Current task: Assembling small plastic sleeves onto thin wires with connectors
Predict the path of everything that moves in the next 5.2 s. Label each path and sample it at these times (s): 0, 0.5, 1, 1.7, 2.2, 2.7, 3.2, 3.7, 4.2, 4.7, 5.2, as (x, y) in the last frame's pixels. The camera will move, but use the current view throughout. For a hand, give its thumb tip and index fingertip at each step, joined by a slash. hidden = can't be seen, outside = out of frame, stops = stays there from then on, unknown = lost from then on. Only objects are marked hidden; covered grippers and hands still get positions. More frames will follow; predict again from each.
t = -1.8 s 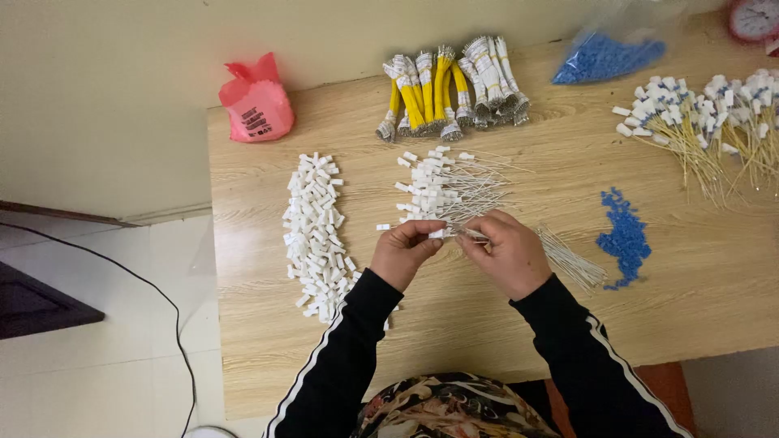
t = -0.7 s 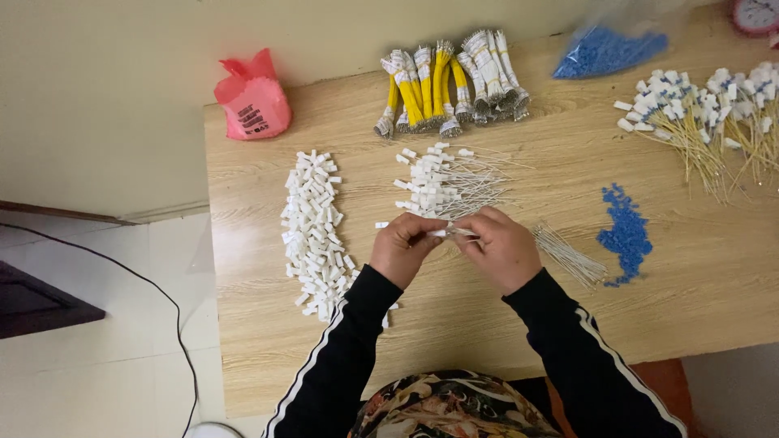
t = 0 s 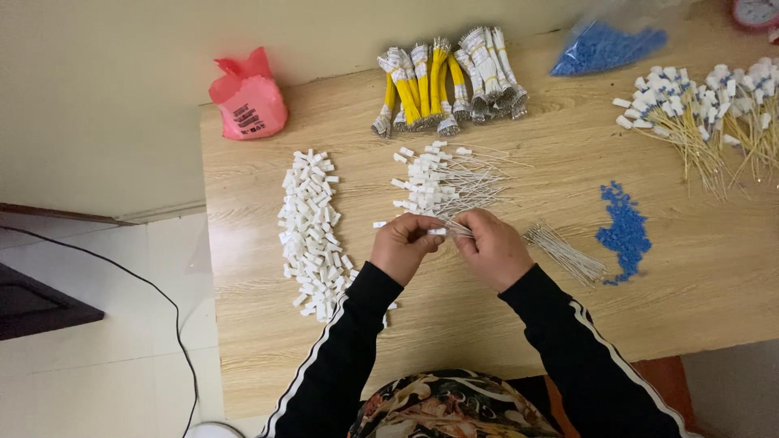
bunch of thin white wires: (461, 227) (554, 176) (469, 243) (474, 243) (477, 227) (471, 230) (464, 229) (492, 208) (498, 220) (476, 234) (476, 230)
small white plastic sleeve: (437, 231) (427, 196) hidden hidden hidden hidden hidden hidden hidden hidden hidden
small white plastic sleeve: hidden hidden hidden hidden (428, 225) (430, 225) (433, 223) (431, 203) hidden hidden hidden
small white plastic sleeve: hidden hidden hidden hidden hidden hidden hidden hidden hidden (427, 232) (432, 211)
left hand: (443, 239)/(441, 222) (424, 215)/(428, 196) (362, 266)/(360, 252) (396, 286)/(390, 278) (434, 232)/(433, 216) (429, 231)/(429, 214) (431, 229)/(431, 214) (428, 212)/(427, 199) (404, 320)/(396, 296) (422, 239)/(424, 230) (424, 217)/(425, 203)
right hand: (458, 239)/(456, 226) (548, 186)/(540, 181) (459, 247)/(461, 251) (458, 245)/(455, 248) (455, 229)/(454, 227) (453, 233)/(457, 229) (455, 232)/(454, 228) (487, 198)/(479, 204) (482, 223)/(486, 239) (461, 237)/(459, 240) (455, 233)/(459, 230)

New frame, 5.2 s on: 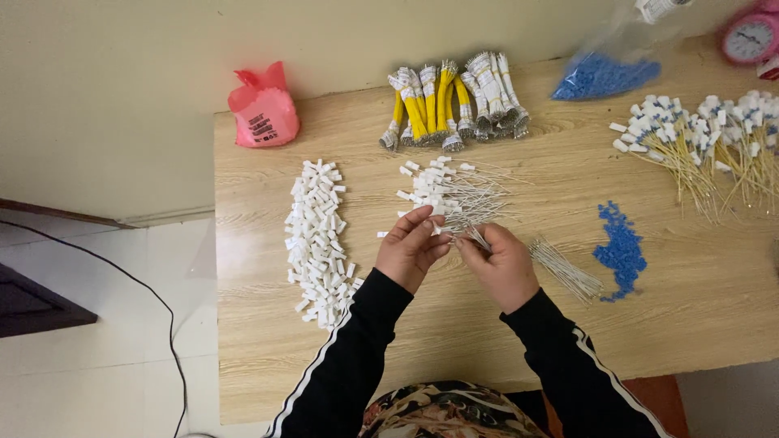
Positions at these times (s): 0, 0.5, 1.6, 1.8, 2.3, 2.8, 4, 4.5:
bunch of thin white wires: (480, 240) (472, 240) (468, 237) (463, 234) (545, 201) (465, 233) (466, 243) (475, 236)
small white plastic sleeve: (437, 220) (437, 229) (443, 231) (443, 229) (414, 226) hidden hidden hidden
left hand: (430, 226)/(431, 213) (429, 225)/(431, 215) (437, 230)/(436, 221) (441, 230)/(439, 222) (420, 233)/(419, 217) (368, 269)/(365, 256) (441, 239)/(444, 242) (428, 231)/(434, 226)
right hand: (460, 242)/(463, 239) (458, 241)/(467, 238) (459, 239)/(460, 235) (460, 239)/(460, 232) (541, 203)/(534, 197) (465, 235)/(458, 244) (449, 248)/(453, 239) (465, 237)/(463, 235)

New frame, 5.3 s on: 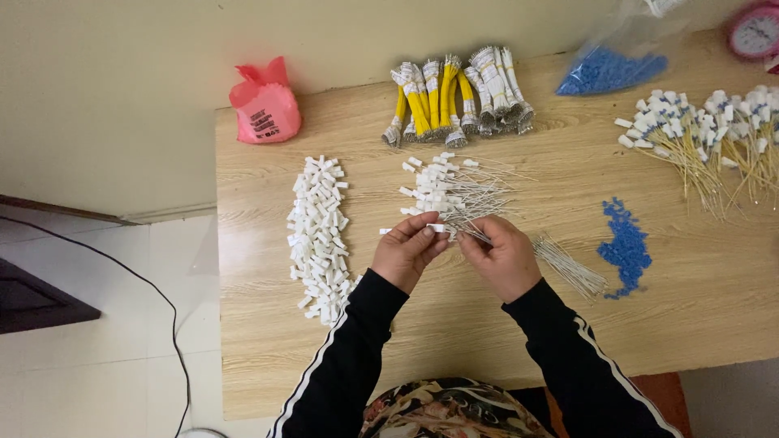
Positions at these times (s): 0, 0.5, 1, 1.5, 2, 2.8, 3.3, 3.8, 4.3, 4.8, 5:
bunch of thin white wires: (478, 235) (477, 234) (469, 234) (472, 227) (540, 186) (481, 232) (483, 239) (480, 226) (480, 234) (484, 233) (486, 230)
small white plastic sleeve: (437, 227) (438, 232) (438, 230) (449, 227) (419, 210) hidden hidden hidden hidden hidden hidden
left hand: (432, 231)/(435, 215) (430, 224)/(439, 227) (427, 218)/(436, 224) (440, 215)/(445, 222) (431, 216)/(417, 207) (418, 278)/(410, 271) (446, 231)/(449, 229) (443, 229)/(447, 228) (447, 230)/(450, 227) (441, 234)/(438, 210) (436, 233)/(441, 221)
right hand: (463, 237)/(466, 235) (461, 236)/(464, 234) (457, 235)/(459, 233) (462, 230)/(465, 232) (531, 189)/(520, 190) (470, 234)/(470, 238) (467, 240)/(464, 238) (473, 229)/(467, 231) (463, 234)/(463, 233) (465, 236)/(465, 229) (468, 234)/(468, 228)

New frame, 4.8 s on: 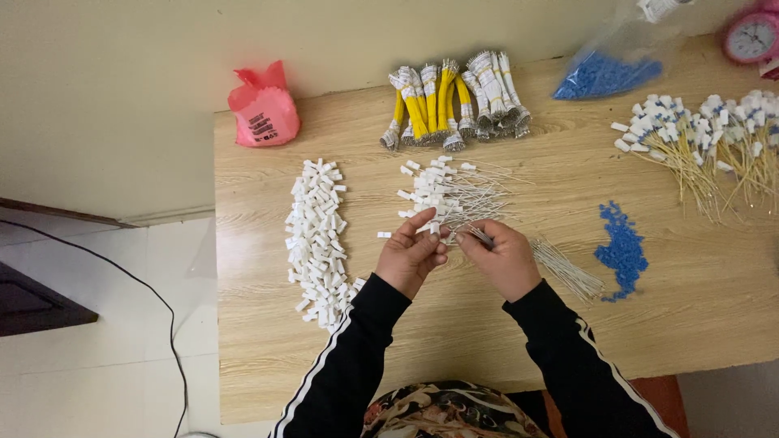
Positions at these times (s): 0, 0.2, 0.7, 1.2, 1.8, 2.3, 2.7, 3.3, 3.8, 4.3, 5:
bunch of thin white wires: (480, 236) (482, 233) (477, 238) (474, 240) (473, 233) (486, 220) (506, 222) (474, 246) stops
small white plastic sleeve: (433, 226) (437, 229) (441, 236) (443, 239) (445, 230) (436, 221) hidden hidden hidden hidden hidden
small white plastic sleeve: hidden hidden hidden hidden hidden hidden hidden hidden (419, 234) (429, 238) (436, 238)
left hand: (437, 238)/(435, 214) (433, 236)/(437, 224) (432, 234)/(441, 229) (432, 233)/(442, 230) (435, 227)/(442, 225) (433, 223)/(434, 221) (404, 262)/(399, 247) (374, 298)/(366, 288) (420, 242)/(422, 228) (422, 228)/(426, 228) (426, 232)/(427, 237)
right hand: (461, 239)/(461, 233) (464, 238)/(464, 231) (463, 241)/(464, 235) (462, 244)/(462, 238) (464, 237)/(460, 233) (478, 220)/(473, 217) (505, 218)/(501, 233) (468, 248)/(466, 251) (461, 247)/(459, 245) (456, 247)/(459, 246) (455, 245)/(458, 241)

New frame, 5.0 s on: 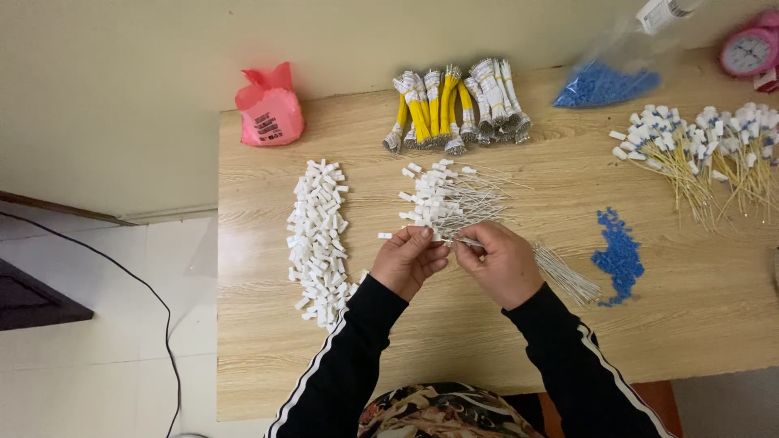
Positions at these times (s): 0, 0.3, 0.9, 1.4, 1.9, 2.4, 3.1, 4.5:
bunch of thin white wires: (470, 243) (468, 243) (467, 239) (498, 213) (496, 236) (481, 250) (474, 234) (468, 235)
small white plastic sleeve: (437, 237) (440, 239) (443, 237) (438, 221) hidden hidden hidden hidden
left hand: (428, 231)/(428, 236) (434, 234)/(431, 238) (436, 233)/(434, 237) (436, 222)/(429, 223) (378, 272)/(377, 265) (372, 278)/(356, 272) (442, 235)/(446, 224) (434, 221)/(432, 227)
right hand: (456, 244)/(459, 240) (454, 246)/(457, 241) (463, 244)/(463, 238) (492, 212)/(490, 214) (497, 238)/(490, 246) (468, 254)/(468, 256) (464, 238)/(460, 240) (459, 236)/(456, 228)

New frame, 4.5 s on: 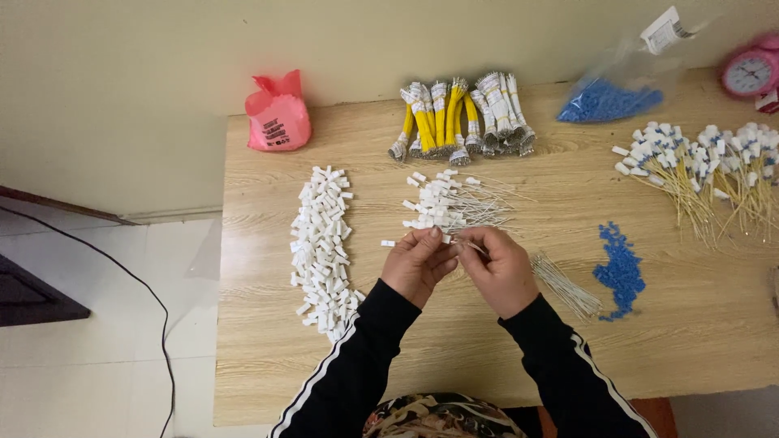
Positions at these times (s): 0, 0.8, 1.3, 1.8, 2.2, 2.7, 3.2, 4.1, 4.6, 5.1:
bunch of thin white wires: (472, 246) (520, 212) (488, 242) (474, 249) (464, 250) (467, 251) (471, 247) stops
small white plastic sleeve: (446, 238) (426, 227) hidden hidden hidden hidden hidden hidden hidden hidden
small white plastic sleeve: hidden hidden hidden hidden (431, 257) (441, 247) (442, 243) (441, 244) (445, 245) (450, 243)
left hand: (438, 231)/(436, 236) (434, 232)/(424, 219) (374, 321)/(374, 306) (383, 306)/(378, 297) (429, 260)/(430, 252) (441, 248)/(444, 248) (439, 243)/(442, 243) (435, 235)/(439, 237) (440, 240)/(439, 242) (445, 237)/(444, 240)
right hand: (463, 247)/(460, 239) (518, 212)/(514, 205) (485, 245)/(483, 241) (472, 256)/(472, 251) (459, 253)/(457, 251) (457, 253)/(454, 250) (457, 247)/(457, 243) stops

